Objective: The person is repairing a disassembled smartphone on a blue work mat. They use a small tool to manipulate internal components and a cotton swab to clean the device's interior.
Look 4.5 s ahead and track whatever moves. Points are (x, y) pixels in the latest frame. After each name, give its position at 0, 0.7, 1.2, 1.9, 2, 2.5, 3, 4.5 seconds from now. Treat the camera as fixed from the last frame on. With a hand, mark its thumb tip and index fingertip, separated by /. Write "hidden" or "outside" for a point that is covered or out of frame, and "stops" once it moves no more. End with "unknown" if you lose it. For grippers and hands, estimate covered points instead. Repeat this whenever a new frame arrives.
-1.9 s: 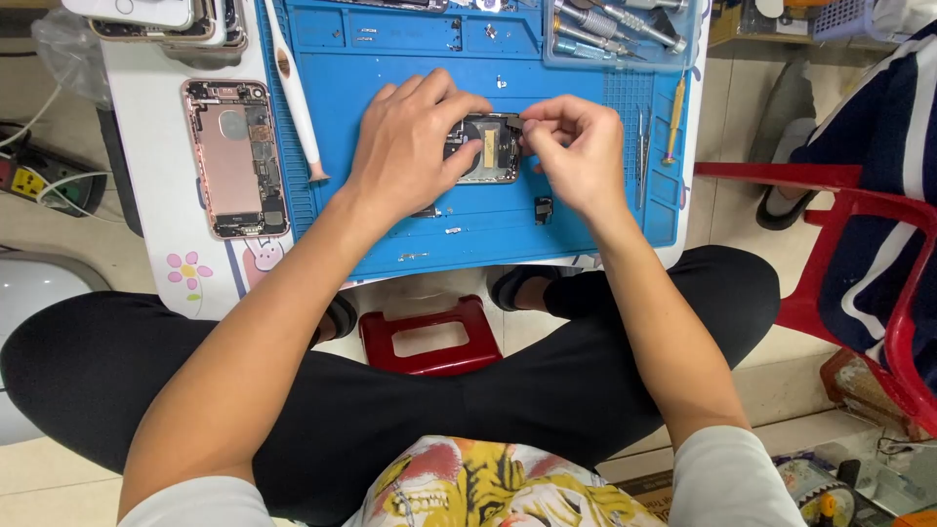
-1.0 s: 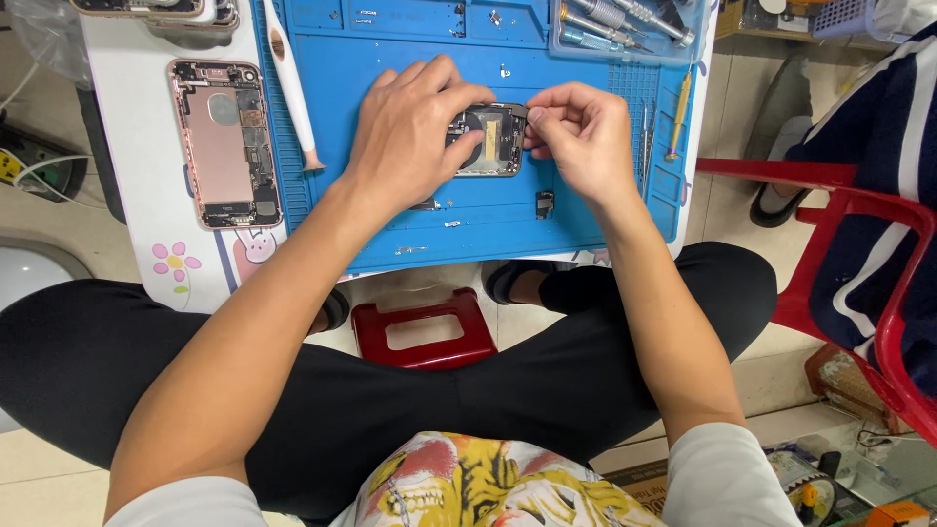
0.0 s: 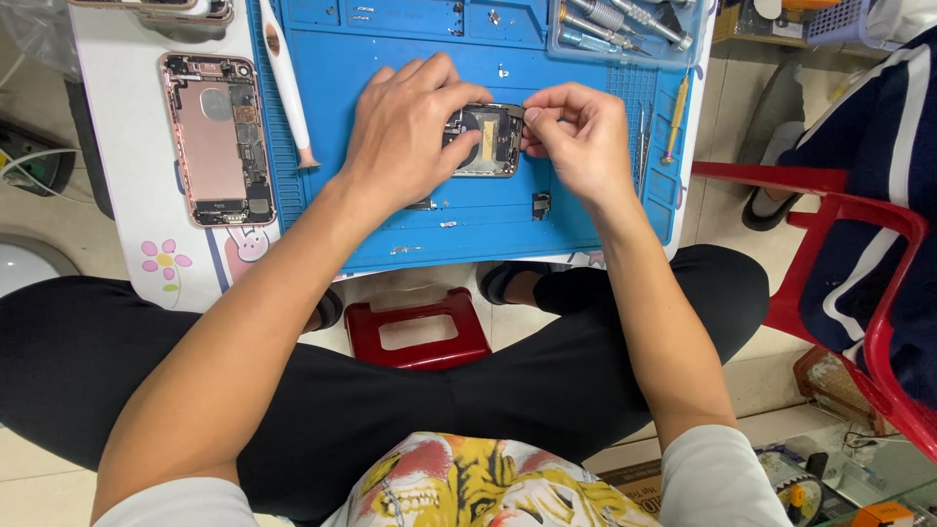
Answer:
small flat metal blade: (517, 113) (518, 112) (523, 115) (493, 174) (494, 173) (491, 172) stops
left hand: (480, 136)/(484, 95) (479, 136)/(485, 95) (478, 132)/(483, 95) (474, 159)/(481, 94) stops
right hand: (529, 111)/(522, 109) (529, 110)/(523, 110) (539, 115)/(533, 113) (511, 173)/(500, 174) (510, 172)/(499, 173) (506, 171)/(499, 170) (504, 169)/(497, 169) (502, 170)/(492, 167)

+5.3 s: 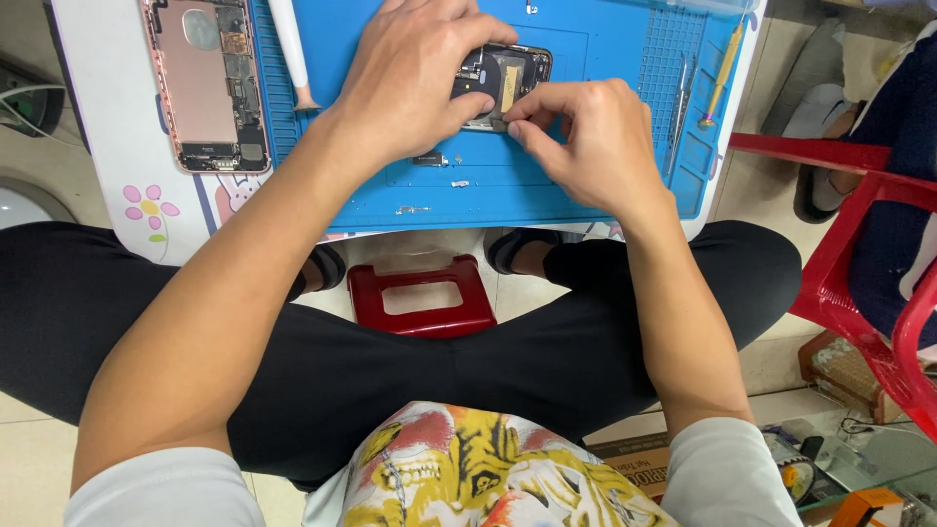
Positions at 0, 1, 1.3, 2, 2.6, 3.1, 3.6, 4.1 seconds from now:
small flat metal blade: (501, 124) (495, 124) (508, 113) (520, 121) (512, 126) (508, 124) (504, 125) (496, 125)

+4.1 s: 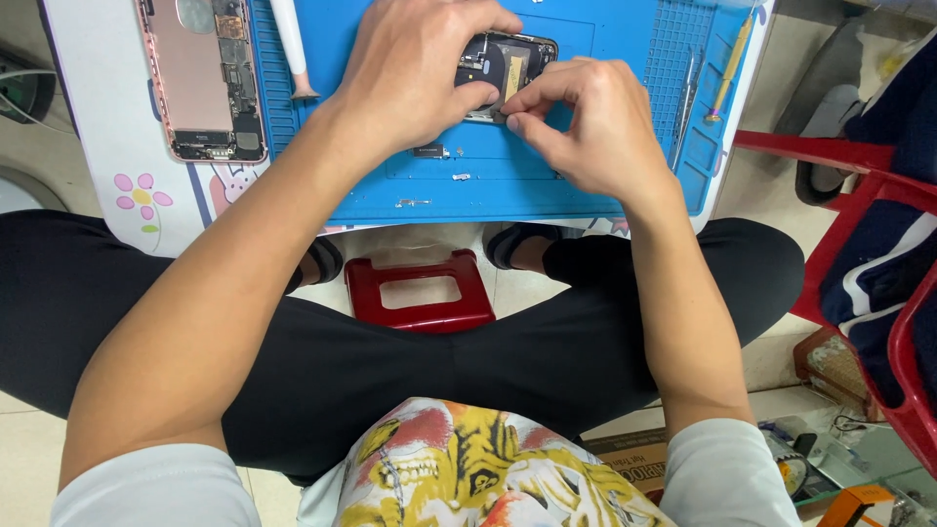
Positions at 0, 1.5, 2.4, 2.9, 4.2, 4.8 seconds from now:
small flat metal blade: (499, 116) (489, 114) (486, 114) (479, 116) (451, 117) (454, 115)
left hand: (495, 90)/(506, 21) (483, 79)/(497, 14) (434, 110)/(491, 48) (433, 105)/(488, 34) (445, 118)/(491, 35) (417, 117)/(474, 32)
right hand: (515, 116)/(508, 112) (503, 112)/(497, 111) (501, 113)/(493, 112) (498, 113)/(491, 112) (473, 114)/(461, 114) (473, 113)/(460, 114)

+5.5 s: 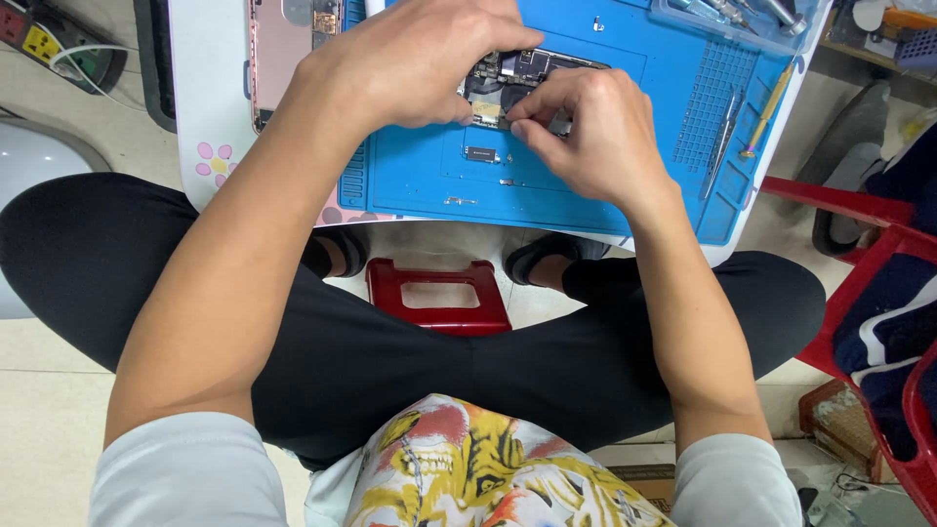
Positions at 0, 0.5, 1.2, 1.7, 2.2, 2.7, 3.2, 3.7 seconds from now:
small flat metal blade: (504, 123) (491, 121) (487, 120) (492, 120) (486, 121) (483, 120) (476, 119) (470, 119)
right hand: (522, 122)/(511, 124) (510, 120)/(498, 119) (504, 118)/(494, 120) (506, 120)/(502, 122) (503, 122)/(496, 124) (502, 122)/(492, 124) (497, 121)/(488, 124) (488, 119)/(480, 122)

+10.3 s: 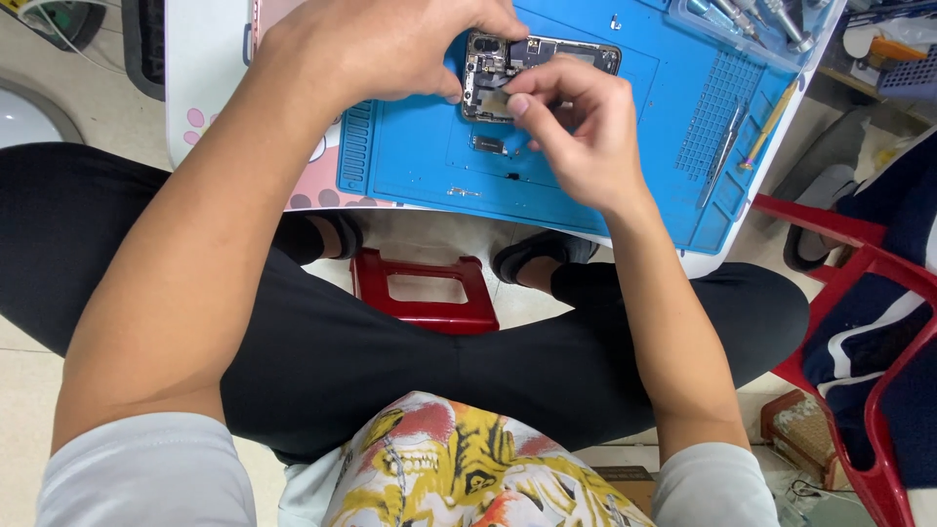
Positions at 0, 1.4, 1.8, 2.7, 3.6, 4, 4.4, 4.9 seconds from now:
open black smartphone chassis: (539, 82) (559, 99) (555, 94) (551, 90) (622, 20) outside outside outside
small flat metal blade: (501, 97) (642, 192) (715, 238) hidden hidden (714, 253) (714, 253) hidden
white toothbrush: hidden outside outside outside outside outside (551, 20) (717, 151)
left hand: (456, 91)/(514, 21) (561, 128)/(550, 129) (519, 60)/(481, 63) (566, 121)/(568, 36) (640, 81)/outside outside outside outside
right hand: (514, 94)/(508, 95) (588, 137)/(578, 134) (679, 202)/(674, 206) (666, 164)/(666, 187) (672, 153)/(639, 164) (476, 66)/(482, 73) (462, 64)/(461, 46) (706, 191)/(672, 175)

